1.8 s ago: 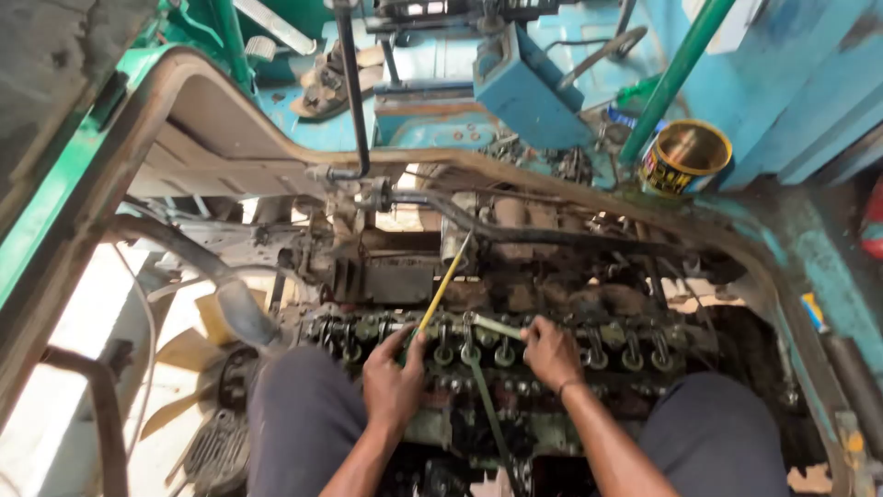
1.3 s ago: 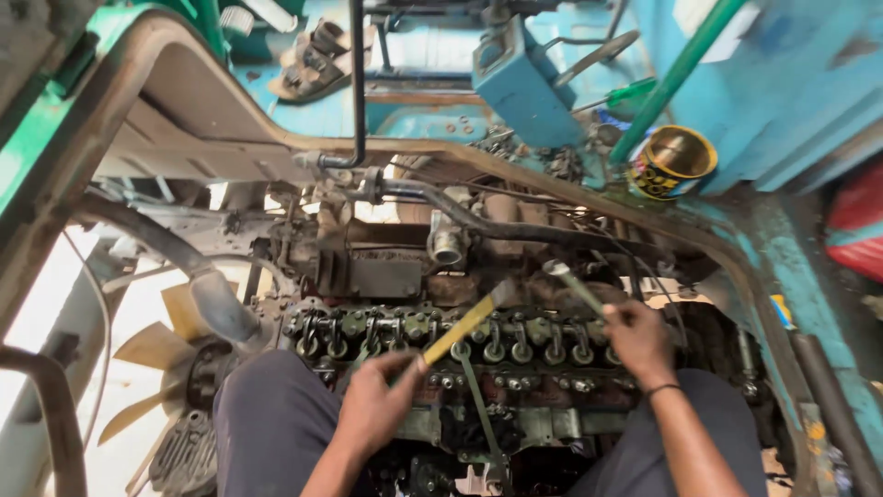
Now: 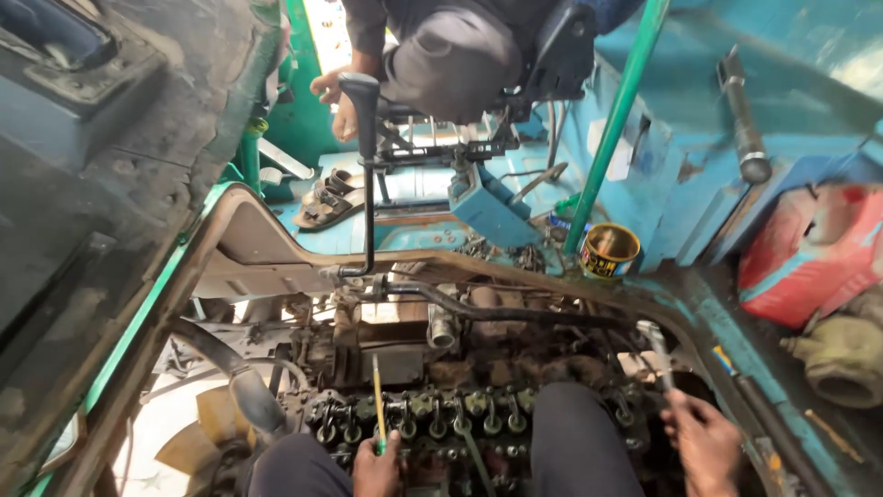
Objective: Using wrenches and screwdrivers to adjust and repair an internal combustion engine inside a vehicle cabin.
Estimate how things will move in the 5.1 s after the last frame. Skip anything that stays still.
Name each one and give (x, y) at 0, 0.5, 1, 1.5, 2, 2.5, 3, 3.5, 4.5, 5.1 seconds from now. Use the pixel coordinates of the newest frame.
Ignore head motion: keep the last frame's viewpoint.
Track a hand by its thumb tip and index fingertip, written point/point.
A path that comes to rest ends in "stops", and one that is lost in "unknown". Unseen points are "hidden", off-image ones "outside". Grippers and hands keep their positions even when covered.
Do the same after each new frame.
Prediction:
yellow screwdriver with green handle: (381, 425) (446, 484) (466, 493) (472, 481) (469, 476) (456, 477) (581, 378) (590, 385) (576, 372) (598, 375)
steel ring spanner: (665, 370) (580, 349) (500, 384) (495, 382) (500, 386) (496, 386) (496, 391) (502, 372) (504, 380) (504, 379)
long feeler gauge strip: (480, 467) (480, 467) (483, 440) (484, 441) (487, 454) (480, 464) (493, 446) stops
left hand: (394, 431)/(390, 440) (475, 496)/outside (493, 480)/(489, 495) (495, 479)/outside (493, 476)/(490, 493) (480, 474)/(466, 496) (608, 386)/(578, 375) (596, 403)/(583, 388) (595, 373)/(562, 359) (607, 390)/(587, 369)
right hand: (675, 397)/(668, 401) (597, 364)/(598, 381) (509, 371)/(520, 378) (505, 371)/(514, 372) (510, 382)/(523, 380) (516, 376)/(528, 381) (518, 384)/(529, 381) (522, 370)/(531, 377) (522, 365)/(535, 371) (515, 381)/(534, 373)

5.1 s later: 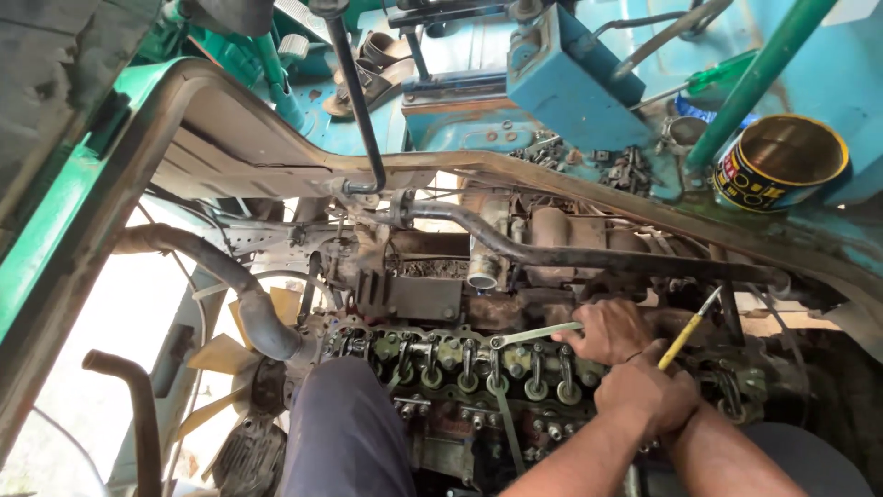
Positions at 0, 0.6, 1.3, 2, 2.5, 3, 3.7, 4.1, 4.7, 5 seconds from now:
yellow screwdriver with green handle: (673, 351) (702, 408) (496, 454) (489, 437) (484, 434) (500, 441) (504, 421) (518, 421) (522, 412) (522, 410)
steel ring spanner: (541, 333) (559, 340) (552, 320) (551, 371) (552, 350) (556, 342) (600, 315) (614, 321) (562, 401) (559, 402)
long feeler gauge strip: (512, 436) (512, 436) (512, 436) (512, 436) (512, 436) (512, 436) (516, 436) (529, 437) (529, 415) (531, 412)
left hand: (685, 377)/(657, 338) (701, 432)/(687, 423) (523, 434)/(524, 445) (493, 413)/(521, 465) (485, 431)/(506, 436) (517, 415)/(527, 456) (534, 417)/(528, 430) (543, 419)/(524, 433) (551, 412)/(548, 426) (556, 417)/(549, 431)
right hand: (555, 338)/(582, 328) (578, 345)/(603, 339) (579, 329)/(586, 347) (584, 358)/(601, 372) (585, 350)/(584, 346) (583, 355)/(594, 367) (614, 353)/(635, 397) (623, 362)/(634, 405) (551, 435)/(558, 462) (555, 440)/(559, 462)

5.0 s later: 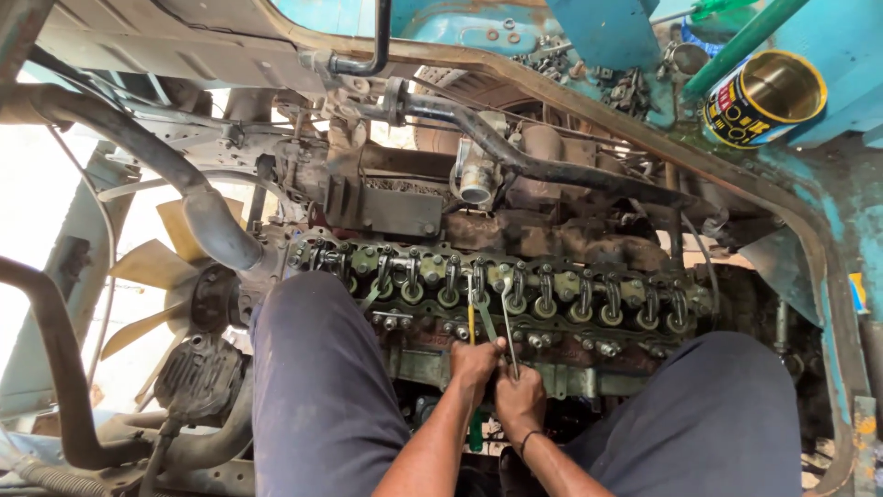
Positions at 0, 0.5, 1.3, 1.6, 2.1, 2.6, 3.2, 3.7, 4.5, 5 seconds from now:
yellow screwdriver with green handle: (472, 335) (471, 344) (466, 340) (466, 343) (463, 349) (482, 318) (555, 337) (574, 332) (562, 327) (585, 328)
steel ring spanner: (508, 329) (508, 331) (502, 323) (499, 314) (506, 322) (507, 314) (574, 299) (597, 295) (586, 298) (612, 299)
long feeler gauge strip: (371, 297) (371, 297) (371, 297) (371, 297) (371, 297) (371, 297) (344, 316) (351, 317) (408, 337) (421, 318)
long feeler gauge strip: (490, 331) (490, 332) (487, 330) (488, 334) (491, 345) (512, 365) (556, 408) stops
left hand: (504, 341)/(495, 354) (499, 333)/(496, 349) (495, 332)/(491, 346) (490, 336)/(492, 358) (477, 341)/(488, 355) (498, 310)/(509, 345) (335, 323)/(323, 332) (333, 327)/(324, 327) (383, 342)/(377, 341) (403, 324)/(393, 325)
right hand: (502, 362)/(503, 382) (500, 354)/(502, 377) (494, 353)/(497, 373) (493, 350)/(497, 366) (497, 356)/(505, 379) (500, 371)/(500, 386) (545, 341)/(561, 370) (562, 337)/(577, 368) (551, 333)/(563, 363) (572, 334)/(586, 366)

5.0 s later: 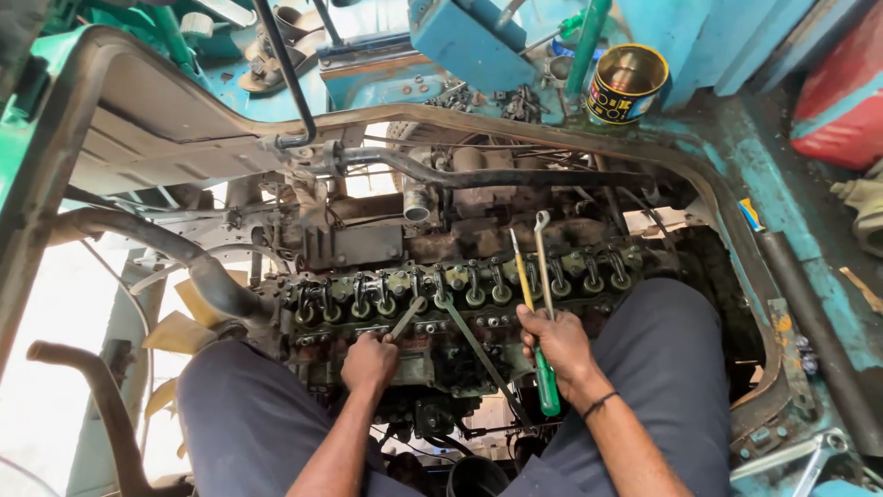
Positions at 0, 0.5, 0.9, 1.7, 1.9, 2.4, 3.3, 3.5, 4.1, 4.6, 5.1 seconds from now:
yellow screwdriver with green handle: (528, 301) (522, 302) (531, 307) (534, 310) (530, 312) (532, 304) (466, 305) (447, 299) (467, 301) (465, 326) (454, 269)
steel ring spanner: (545, 271) (538, 273) (547, 277) (550, 278) (545, 280) (549, 278) (526, 251) (516, 263) (523, 263) (526, 271) (525, 263)
long feeler gauge strip: (400, 326) (457, 334) (460, 334) (461, 328) (462, 326) (451, 360) stops
left hand: (389, 336)/(383, 339) (441, 348)/(436, 349) (450, 347)/(444, 350) (452, 337)/(446, 343) (455, 334)/(448, 340) (474, 338)/(435, 338) (481, 316)/(479, 316) (460, 311)/(450, 304) (465, 331)/(456, 316) (461, 358)/(452, 335) (441, 295)/(436, 289)
right hand: (520, 309)/(535, 333) (514, 310)/(529, 334) (523, 313)/(532, 337) (525, 313)/(541, 341) (522, 316)/(536, 343) (530, 305)/(535, 338) (538, 273)/(539, 262) (544, 281)/(527, 266) (548, 266)/(549, 250) (579, 231)/(581, 250) (567, 219)/(572, 225)

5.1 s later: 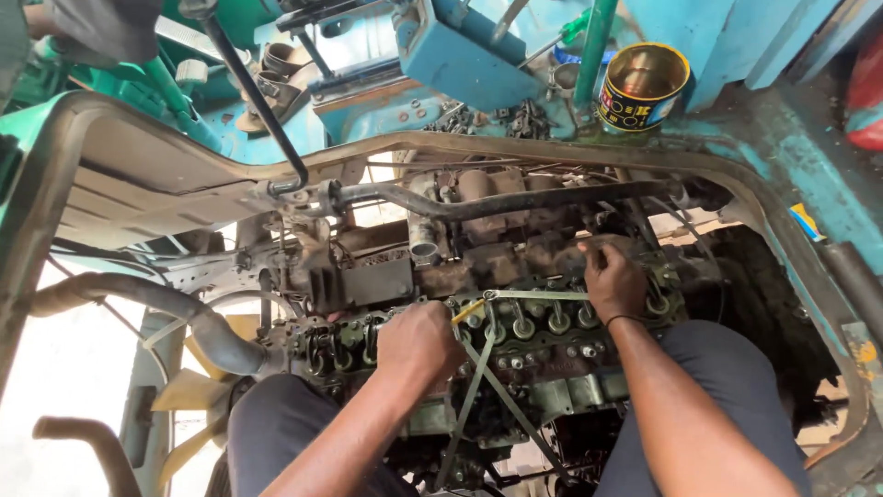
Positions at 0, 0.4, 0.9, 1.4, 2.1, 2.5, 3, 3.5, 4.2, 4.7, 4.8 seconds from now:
yellow screwdriver with green handle: (459, 316) (457, 316) (456, 315) (460, 309) (493, 267) (482, 269) (468, 271) (455, 272) (461, 268) (484, 271) (495, 275)
left hand: (446, 347)/(441, 339) (439, 344)/(432, 344) (438, 334)/(436, 329) (430, 324)/(438, 321) (489, 256)/(492, 248) (490, 266)/(489, 254) (462, 260)/(445, 258) (427, 258)/(426, 259) (437, 256)/(428, 255) (475, 262)/(458, 252) (484, 264)/(472, 255)
right hand: (583, 245)/(589, 250) (583, 247)/(590, 254) (589, 248)/(596, 253) (582, 246)/(592, 255) (588, 246)/(600, 267) (575, 230)/(581, 243) (578, 229)/(592, 233) stops

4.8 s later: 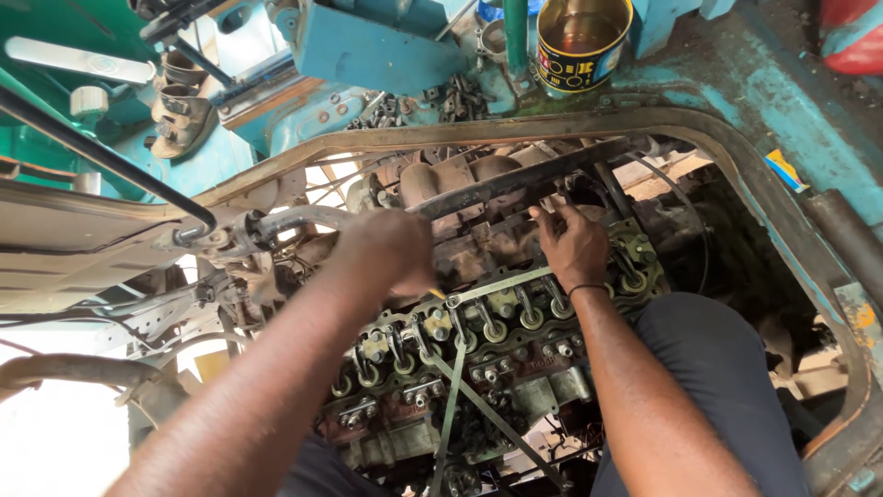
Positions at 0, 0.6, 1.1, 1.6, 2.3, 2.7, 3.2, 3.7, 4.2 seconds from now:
steel ring spanner: (504, 283) (498, 268) (500, 249) (494, 257) (496, 256) (500, 295) (488, 296) (491, 288) (501, 295)
left hand: (417, 281)/(406, 271) (440, 282)/(442, 277) (459, 288)/(456, 290) (420, 293)/(427, 288) (425, 292)/(428, 288) (432, 294)/(433, 290) (436, 298)/(435, 299) (442, 292)/(437, 293) (426, 286)/(432, 282)
right hand: (530, 211)/(548, 207) (502, 184)/(531, 209) (501, 187)/(522, 198) (487, 237)/(512, 228) (496, 254)/(514, 240) (521, 287)/(537, 295) (510, 274)/(531, 275) (506, 273)/(529, 275) (511, 278)/(537, 287)

